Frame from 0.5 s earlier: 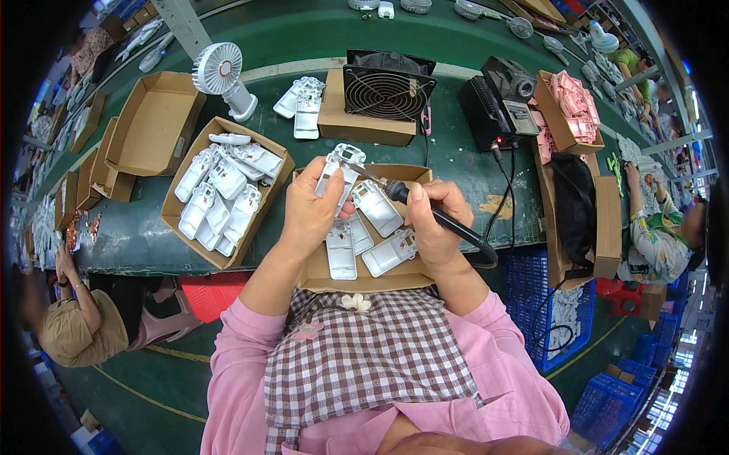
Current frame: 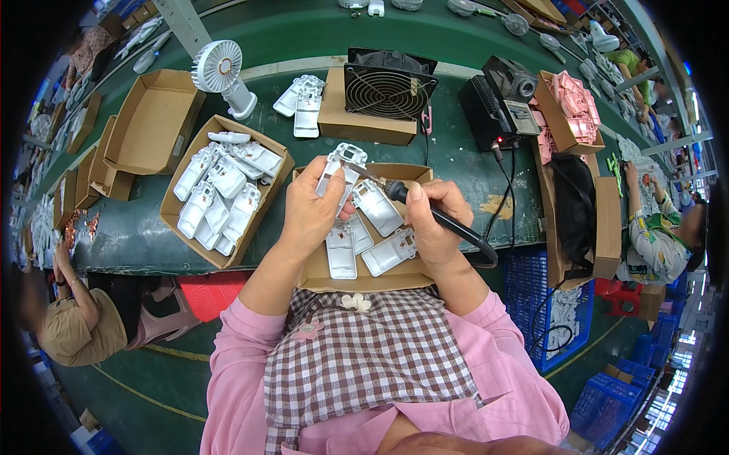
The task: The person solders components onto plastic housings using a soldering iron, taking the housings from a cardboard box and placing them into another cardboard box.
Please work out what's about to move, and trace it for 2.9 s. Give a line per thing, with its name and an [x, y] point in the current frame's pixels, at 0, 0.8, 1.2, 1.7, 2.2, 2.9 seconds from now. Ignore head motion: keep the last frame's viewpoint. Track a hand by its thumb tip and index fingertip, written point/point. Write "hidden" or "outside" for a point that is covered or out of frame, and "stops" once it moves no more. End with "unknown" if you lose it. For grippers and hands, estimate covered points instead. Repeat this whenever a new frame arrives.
white plastic housing: [342, 173] [361, 203] stops
white plastic housing: [194, 173] [194, 173] [194, 173] [205, 170] [207, 171] [176, 224]
left hand: [343, 171]/[350, 173] [188, 180]/[183, 174] [208, 173]/[193, 169] [209, 173]/[195, 163] [208, 171]/[197, 159] [181, 215]/[187, 191]
right hand: [409, 191]/[416, 198] [426, 190]/[432, 199] [420, 192]/[426, 200] [416, 191]/[423, 198] stops

